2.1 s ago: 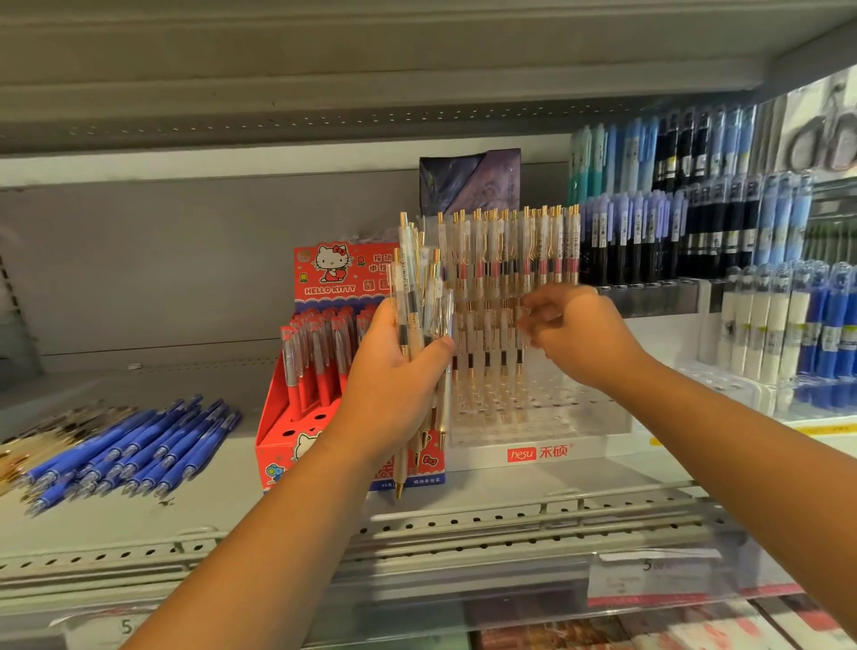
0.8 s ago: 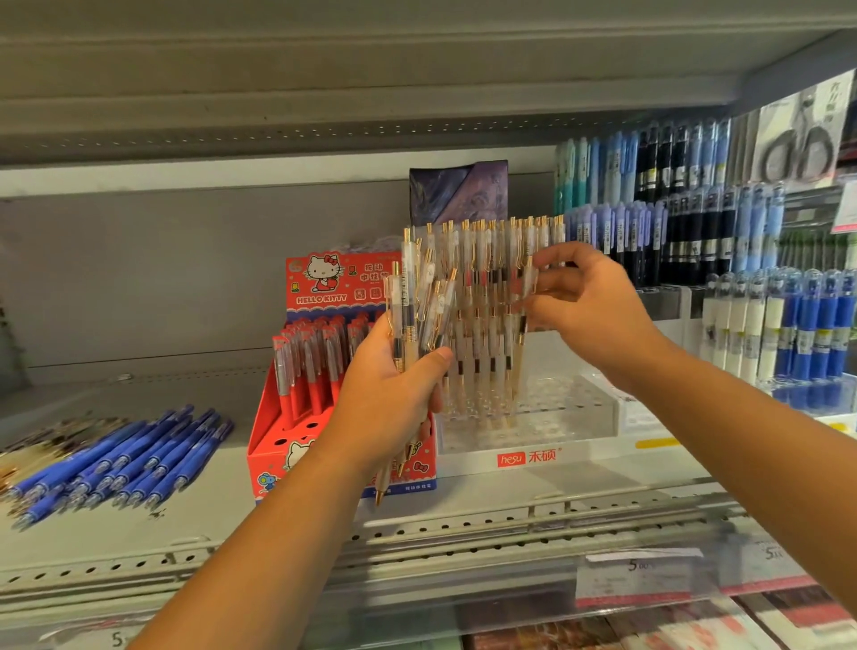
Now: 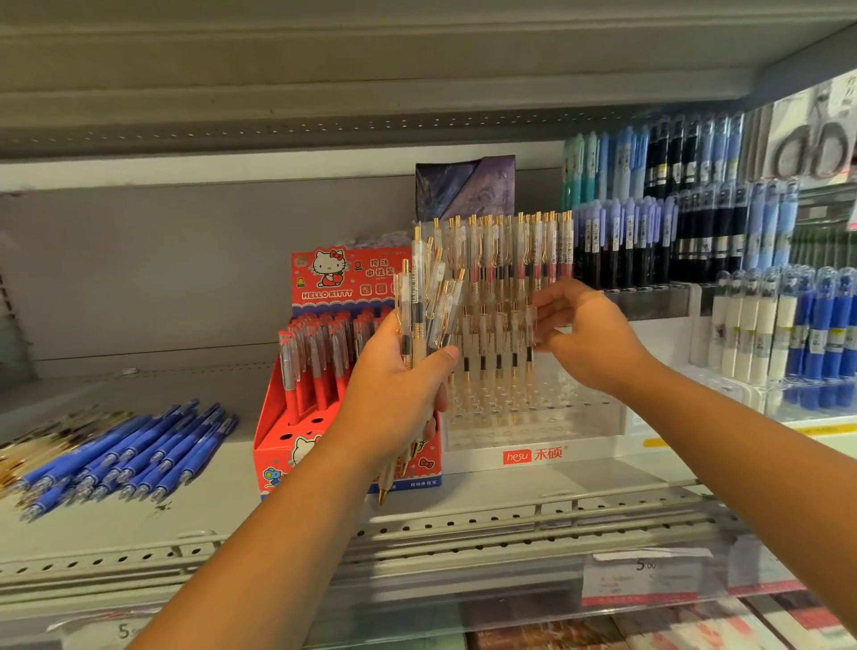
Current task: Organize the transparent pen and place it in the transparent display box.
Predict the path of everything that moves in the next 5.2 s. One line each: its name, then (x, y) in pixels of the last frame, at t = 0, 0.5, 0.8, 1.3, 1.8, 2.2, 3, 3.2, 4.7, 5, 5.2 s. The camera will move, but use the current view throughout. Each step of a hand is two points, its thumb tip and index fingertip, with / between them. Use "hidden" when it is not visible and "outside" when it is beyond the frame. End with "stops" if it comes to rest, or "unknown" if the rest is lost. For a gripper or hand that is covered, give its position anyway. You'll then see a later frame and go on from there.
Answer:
bunch of transparent gold-tipped pens: (419, 346) (415, 345) (418, 346) (417, 348) (415, 347) (415, 348) (416, 349) (416, 351) (462, 322) (454, 331) (460, 336)
transparent pen with dark band: hidden hidden (453, 319) (485, 319) (564, 307) (558, 322) (544, 351) (545, 355) stops
transparent pen with dark band: hidden hidden hidden hidden hidden hidden hidden hidden (564, 312) (593, 304) (599, 308)
left hand: (449, 343)/(453, 316) (452, 337)/(452, 323) (458, 343)/(459, 321) (458, 341)/(453, 329) (449, 338)/(448, 339) (452, 338)/(448, 336) (452, 336)/(447, 336) (452, 337)/(447, 334) (489, 307)/(491, 300) (481, 315)/(487, 329) (484, 326)/(488, 353)
right hand: (547, 336)/(529, 306) (535, 302)/(528, 274) (463, 301)/(459, 279) (498, 280)/(501, 265) (567, 266)/(583, 246) (551, 290)/(564, 265) (544, 323)/(542, 302) (541, 326)/(545, 308) (576, 266)/(570, 247) (595, 264)/(612, 243) (596, 269)/(613, 246)

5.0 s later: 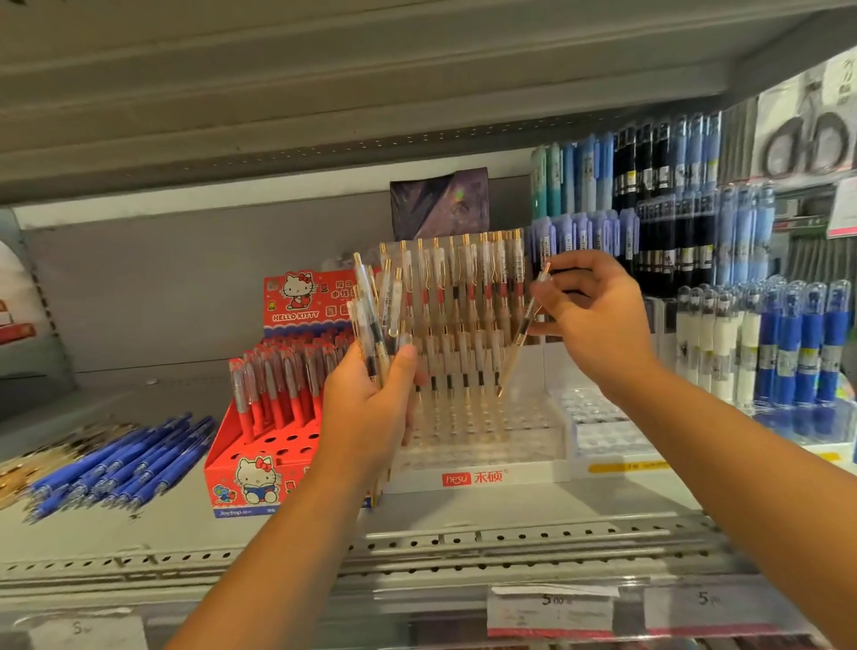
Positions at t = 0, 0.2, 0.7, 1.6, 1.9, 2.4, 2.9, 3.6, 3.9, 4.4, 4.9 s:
bunch of transparent gold-tipped pens: (380, 359) (386, 364) (386, 372) (393, 381) (392, 375) (379, 371) (370, 374) (371, 375) (369, 374) (365, 373) (349, 378)
transparent pen with dark band: (525, 328) (532, 333) (514, 359) hidden hidden (512, 379) stops
transparent pen with dark band: hidden hidden hidden hidden (416, 369) (485, 331) (538, 335) (529, 371) (529, 373) hidden hidden
transparent pen with dark band: hidden hidden hidden hidden hidden hidden hidden hidden hidden (399, 337) (434, 310)
left hand: (406, 344)/(416, 355) (408, 354)/(416, 379) (407, 364)/(416, 356) (431, 375)/(425, 357) (431, 372)/(426, 356) (407, 360)/(412, 355) (400, 353)/(405, 340) (388, 351)/(399, 340) (388, 349)/(398, 346) (401, 350)/(394, 319) (370, 343)/(382, 354)
right hand: (535, 286)/(548, 265) (538, 289)/(548, 268) (513, 319)/(513, 301) (444, 340)/(433, 321) (422, 355)/(413, 350) (505, 287)/(502, 277) (541, 292)/(535, 280) (528, 335)/(528, 332) (514, 339)/(535, 325) (393, 319)/(409, 311) (456, 286)/(468, 262)

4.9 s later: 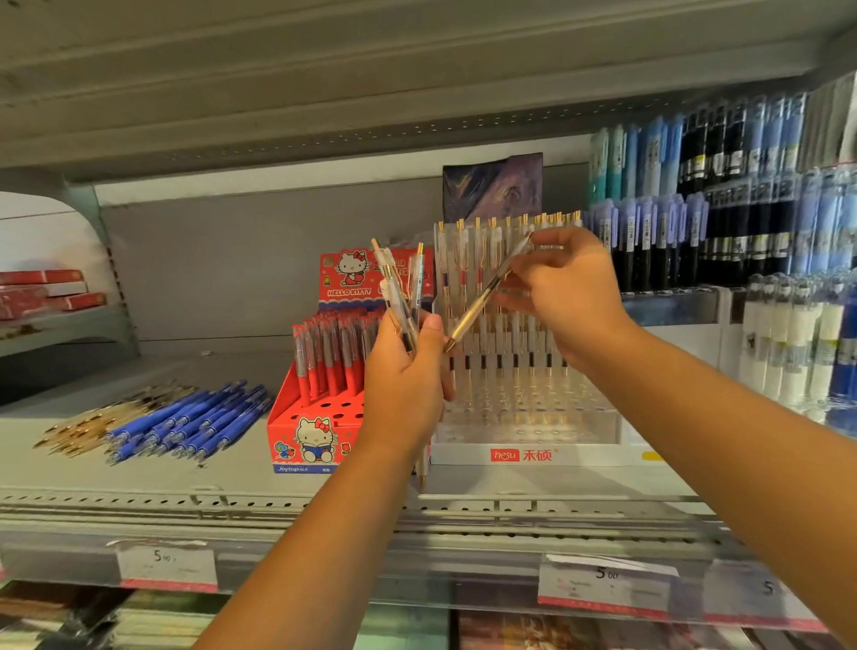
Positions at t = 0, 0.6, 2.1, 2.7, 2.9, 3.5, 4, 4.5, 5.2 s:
bunch of transparent gold-tipped pens: (408, 346) (401, 344) (426, 341) (409, 343) (406, 344) (419, 341) (416, 331) (424, 336) (422, 341)
transparent pen with dark band: (491, 287) (458, 331) hidden hidden hidden hidden hidden hidden hidden
transparent pen with dark band: hidden hidden (477, 287) (486, 324) (474, 333) (479, 370) hidden hidden hidden
transparent pen with dark band: hidden hidden hidden hidden hidden hidden (446, 378) (463, 349) (496, 334)
left hand: (431, 313)/(441, 325) (415, 305)/(433, 299) (449, 324)/(468, 326) (429, 334)/(442, 323) (429, 327)/(441, 316) (435, 315)/(445, 304) (442, 309)/(441, 317) (440, 312)/(457, 314) (428, 329)/(448, 330)
right hand: (514, 264)/(529, 240) (471, 304)/(465, 284) (487, 253)/(499, 240) (474, 284)/(497, 265) (456, 299)/(480, 279) (475, 330)/(460, 317) (463, 315)/(450, 297) (468, 326)/(460, 310) (500, 304)/(504, 283)

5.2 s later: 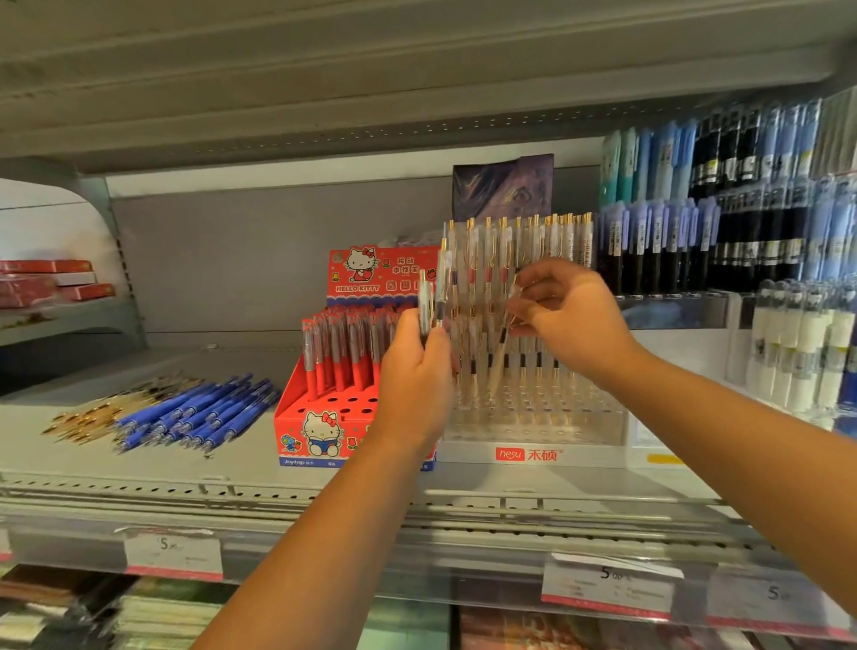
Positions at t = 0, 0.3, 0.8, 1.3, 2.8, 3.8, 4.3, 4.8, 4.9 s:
bunch of transparent gold-tipped pens: (431, 338) (441, 335) (459, 330) (479, 346) hidden hidden hidden hidden hidden
transparent pen with dark band: (505, 334) (489, 365) hidden hidden hidden hidden hidden hidden hidden
transparent pen with dark band: hidden hidden (471, 282) (511, 318) (514, 367) hidden hidden hidden hidden
transparent pen with dark band: hidden hidden hidden hidden (484, 363) (555, 315) (526, 346) (527, 361) (526, 363)
left hand: (437, 327)/(457, 328) (453, 323)/(468, 312) (467, 329)/(476, 313) (488, 341)/(516, 330) (498, 345)/(479, 303) (511, 373)/(513, 291) (504, 370)/(510, 297) (509, 369)/(517, 288) (508, 364)/(514, 280)
right hand: (509, 303)/(514, 283) (483, 332)/(485, 316) (506, 306)/(493, 283) (517, 280)/(523, 249) (504, 326)/(507, 295) (557, 277)/(576, 253) (521, 323)/(526, 300) (520, 335)/(526, 310) (517, 331)/(528, 305)

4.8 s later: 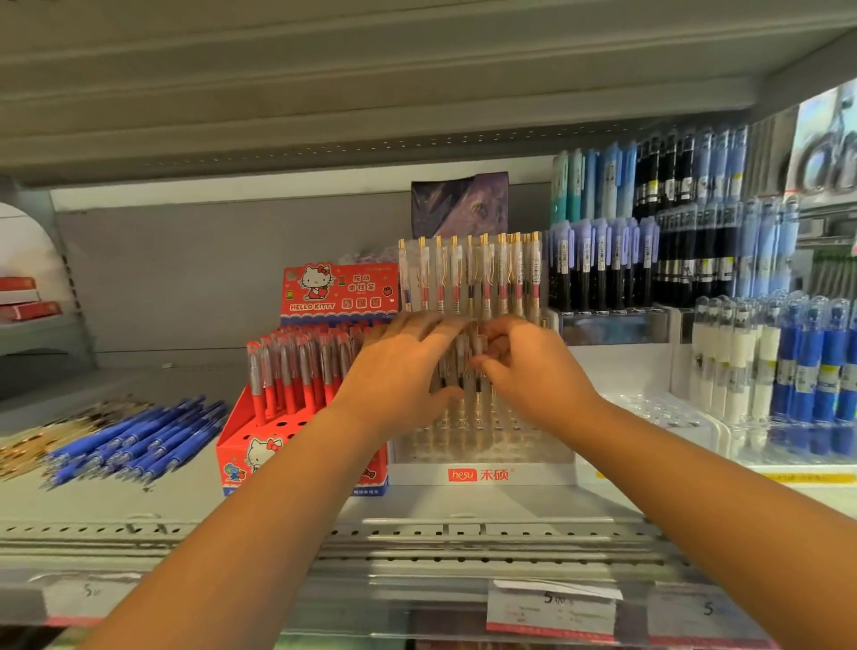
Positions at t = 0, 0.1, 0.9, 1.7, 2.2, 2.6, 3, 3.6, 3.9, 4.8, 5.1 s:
bundle of clear gold-tipped pens: (47, 440) (47, 440) hidden (39, 442) (35, 434) (29, 435) (25, 434) (25, 436) (20, 439) outside outside
transparent pen with dark band: hidden hidden hidden hidden hidden hidden (114, 419) (104, 416) (110, 417) (56, 324) outside
left hand: (461, 388)/(467, 306) (459, 383)/(463, 300) outside/(5, 409) (87, 416)/(56, 434) (56, 431)/(36, 435) (47, 426)/(32, 432) (51, 428)/(33, 435) (63, 434)/(25, 439) (52, 432)/(25, 437) outside/(15, 312) outside
right hand: (471, 354)/(477, 328) (467, 350)/(479, 323) (94, 425)/(126, 396) (96, 410)/(114, 417) (91, 421)/(113, 422) (91, 423)/(104, 425) (94, 410)/(115, 413) (91, 399)/(104, 404) (107, 394)/(107, 397) (54, 320)/(56, 298) outside

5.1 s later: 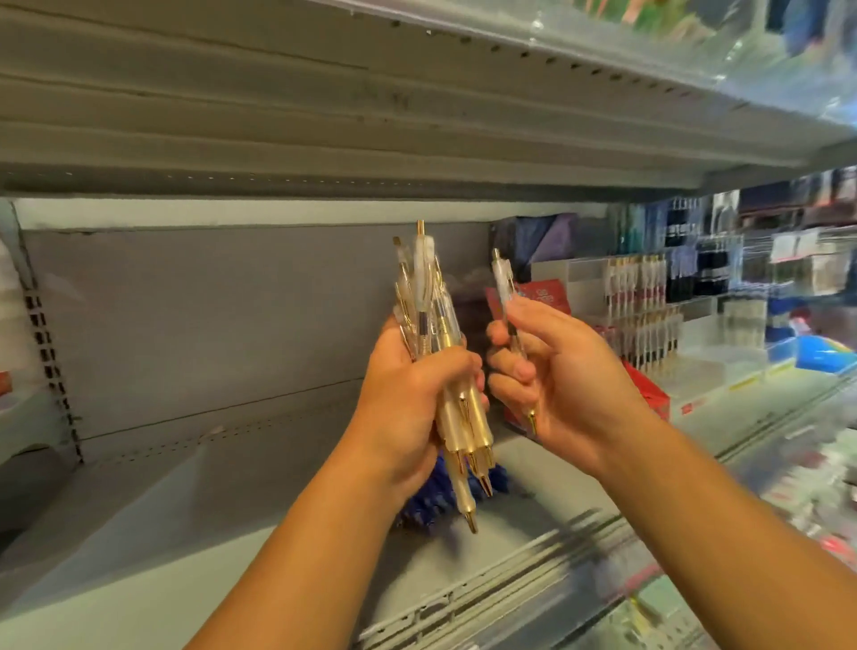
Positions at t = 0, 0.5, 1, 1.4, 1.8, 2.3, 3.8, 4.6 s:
bundle of clear gold-tipped pens: (439, 362) (755, 371) (814, 341) (720, 306) (709, 316) (703, 331) (694, 335) (690, 337)
transparent pen with dark band: (514, 338) outside outside (757, 307) (699, 303) (696, 322) hidden hidden
left hand: (479, 370)/(459, 329) (806, 388)/(776, 324) outside/(813, 301) (752, 312)/(720, 278) (731, 320)/(702, 287) (715, 334)/(697, 295) (714, 334)/(689, 301) (710, 333)/(685, 302)
right hand: (501, 308)/(501, 315) outside/(828, 322) outside/(842, 314) (753, 292)/(743, 298) (704, 291)/(699, 273) (691, 308)/(702, 286) (699, 323)/(687, 314) (694, 302)/(689, 298)

